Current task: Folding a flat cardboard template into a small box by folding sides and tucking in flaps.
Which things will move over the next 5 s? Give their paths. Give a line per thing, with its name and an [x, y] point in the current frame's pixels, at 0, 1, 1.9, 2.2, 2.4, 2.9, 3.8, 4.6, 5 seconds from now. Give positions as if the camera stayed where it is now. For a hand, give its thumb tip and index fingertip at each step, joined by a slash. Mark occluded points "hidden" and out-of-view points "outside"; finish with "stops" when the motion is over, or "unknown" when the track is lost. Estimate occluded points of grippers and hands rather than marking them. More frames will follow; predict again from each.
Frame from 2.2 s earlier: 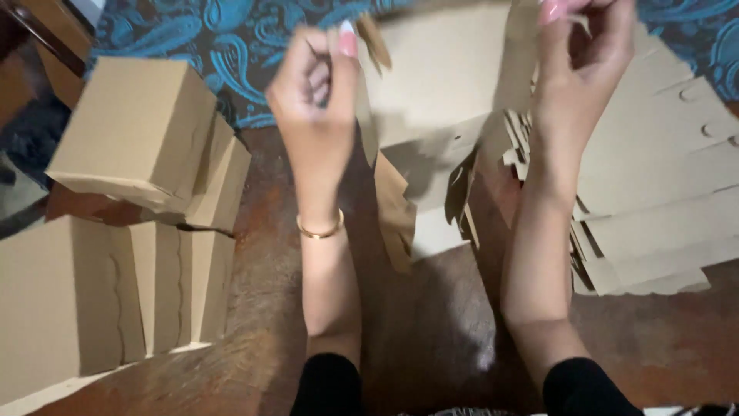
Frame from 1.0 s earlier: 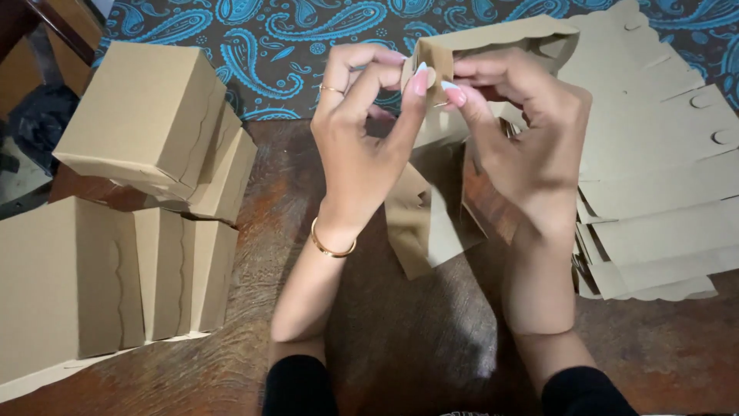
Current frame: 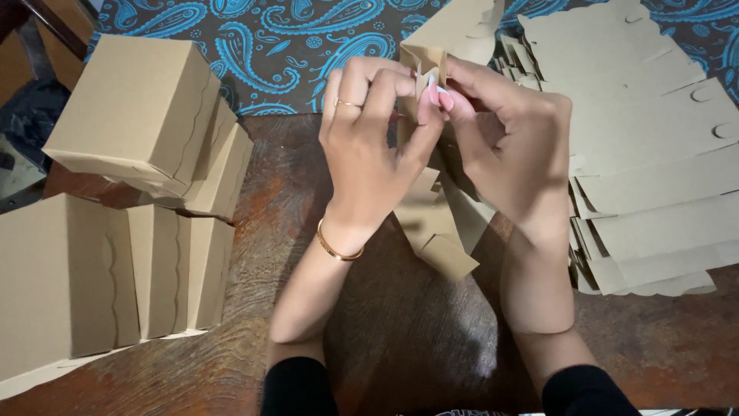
brown cardboard box template: [445, 144] [447, 138] [452, 121] [454, 121] [454, 122] [445, 112] [461, 97] [451, 83] [476, 79]
left hand: [424, 89]/[408, 103] [455, 92]/[458, 79] [475, 119]/[436, 36] [475, 119]/[446, 38] [471, 112]/[450, 36] [436, 98]/[446, 38] [446, 131]/[456, 42] [442, 135]/[411, 30] [484, 126]/[446, 45]
right hand: [451, 94]/[439, 65] [463, 74]/[463, 34] [465, 55]/[488, 34] [468, 51]/[460, 35] [470, 50]/[479, 94] [461, 51]/[452, 47] [540, 15]/[524, 52] [610, 6]/[603, 33] [653, 7]/[633, 38]

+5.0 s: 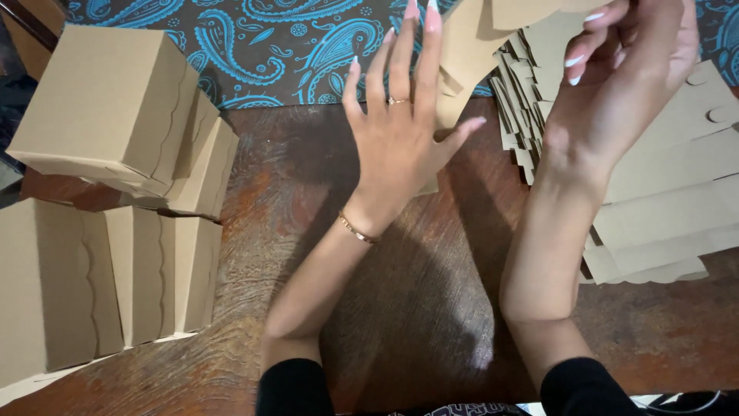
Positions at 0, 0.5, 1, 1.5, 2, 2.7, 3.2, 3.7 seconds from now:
brown cardboard box template: [464, 64] [471, 111] [456, 105] [447, 103] [436, 101] [406, 109] [396, 111] [403, 109]
left hand: [475, 114]/[432, 27] [446, 151]/[446, 22] [431, 130]/[408, 10] [424, 152]/[446, 37] [401, 63]/[384, 97] [396, 63]/[378, 107] [392, 64]/[364, 111] [396, 51]/[366, 44]
right hand: outside/[629, 15] [524, 11]/outside [520, 14]/outside [507, 4]/[501, 31] [494, 22]/[477, 31] [420, 75]/[399, 57] [411, 82]/[394, 63] [420, 69]/[408, 46]

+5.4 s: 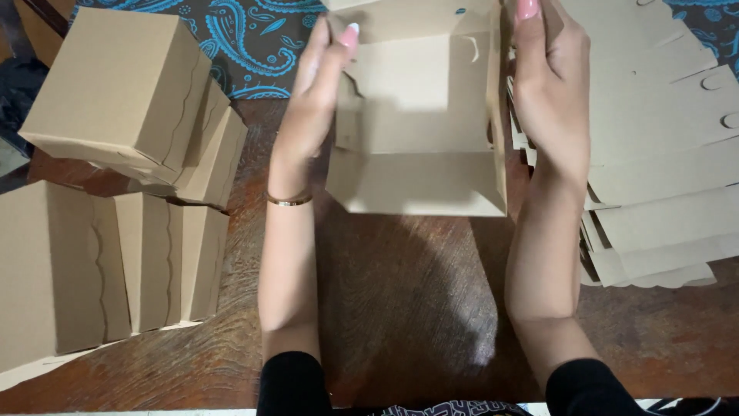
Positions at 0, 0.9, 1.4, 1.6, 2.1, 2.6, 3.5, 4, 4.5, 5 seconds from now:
brown cardboard box template: [418, 104] [388, 89] [373, 77] [377, 78] [380, 88] [389, 83] [378, 71] [373, 71] [364, 72] [379, 62]
left hand: [349, 40]/[330, 19] [391, 43]/[393, 47] [356, 41]/[351, 34] [346, 42]/[338, 32] [349, 54]/[341, 59] [401, 56]/[376, 36] [414, 72]/[395, 51] [415, 74]/[414, 67] [420, 75]/[412, 41] [414, 71]/[428, 108]
right hand: outside/[532, 52] [378, 120]/[394, 37] [427, 128]/[406, 43] [441, 129]/[419, 59] [454, 80]/[456, 64] [462, 31]/[470, 52] [436, 44]/[448, 64] [440, 31]/[444, 63] [433, 35]/outside [414, 64]/outside

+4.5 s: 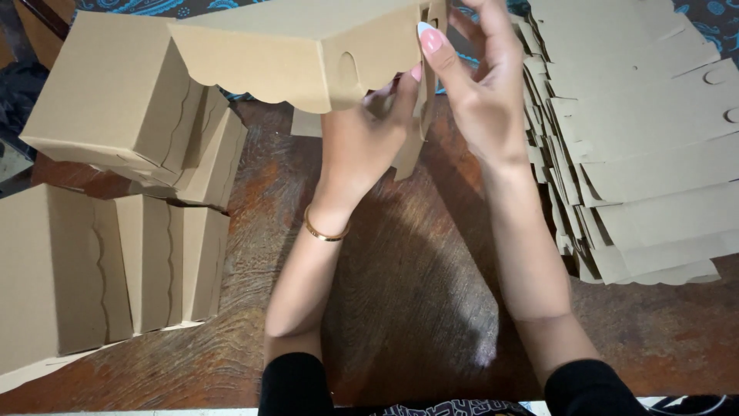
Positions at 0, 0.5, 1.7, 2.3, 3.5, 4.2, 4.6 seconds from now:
brown cardboard box template: [358, 69] [373, 59] [460, 52] [389, 80] [395, 105] [412, 111] [412, 111]
left hand: [415, 71]/[406, 37] [407, 68]/[423, 105] [399, 59]/outside [322, 68]/[368, 18] [360, 34]/[355, 4] [403, 49]/[411, 11] [408, 51]/[400, 8]
right hand: [427, 31]/outside [409, 60]/outside outside [450, 55]/[461, 7] [425, 36]/[431, 56] [444, 22]/[445, 45] [449, 24]/[441, 54]

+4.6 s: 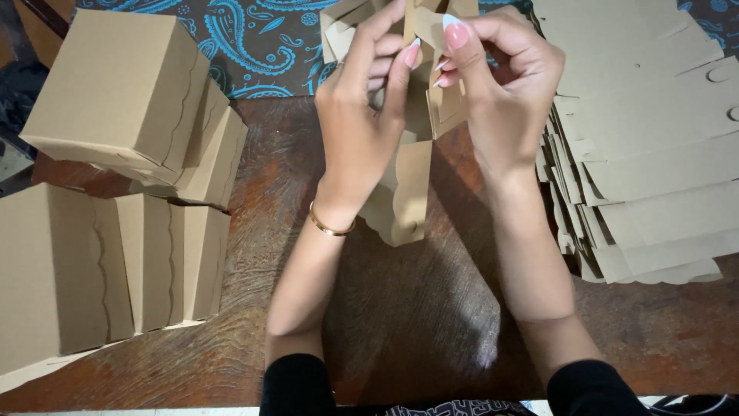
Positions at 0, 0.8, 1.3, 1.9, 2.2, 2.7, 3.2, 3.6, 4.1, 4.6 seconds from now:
brown cardboard box template: [413, 110] [407, 110] [434, 116] [415, 87] [443, 81] [451, 110] [446, 97] [429, 122] [436, 110] [437, 111]
left hand: [409, 49]/[402, 6] [431, 67]/[443, 14] [331, 22]/outside [377, 43]/outside [440, 96]/[379, 5] [433, 151]/[400, 101] [447, 108]/[416, 54] [398, 49]/[404, 34] [421, 61]/[420, 38] [428, 63]/[422, 36]
right hand: [451, 22]/[443, 52] [449, 16]/outside [581, 3]/outside outside/[524, 9] [417, 90]/[457, 3] [541, 6]/[564, 69] [522, 27]/[513, 62] [445, 33]/[447, 7] [452, 27]/[445, 10] [457, 32]/[447, 7]

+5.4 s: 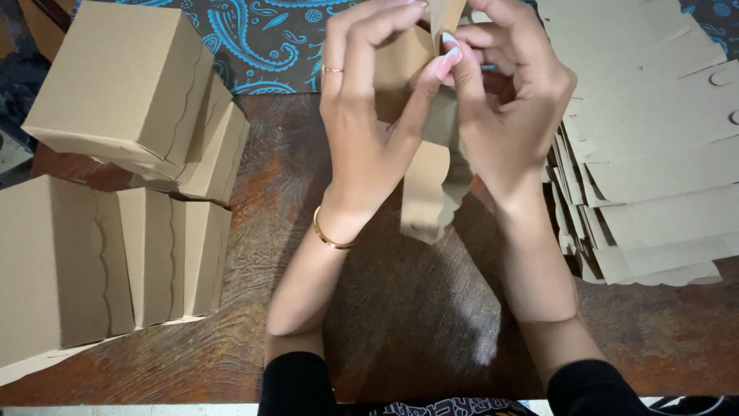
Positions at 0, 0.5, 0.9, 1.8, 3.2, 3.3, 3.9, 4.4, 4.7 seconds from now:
brown cardboard box template: [436, 110] [439, 104] [405, 87] [467, 33] [457, 33] [455, 34] [450, 50] [446, 52] [442, 60]
left hand: [442, 53]/[417, 12] [455, 72]/[459, 6] [306, 15]/outside [269, 69]/[262, 3] [352, 84]/[381, 1] [371, 79]/[396, 22] [418, 135]/outside [424, 71]/outside [408, 71]/outside
right hand: [456, 38]/[467, 9] [482, 40]/outside [560, 28]/[538, 11] [532, 40]/outside [585, 4]/outside [584, 3]/outside [566, 9]/outside [544, 9]/outside [548, 25]/outside

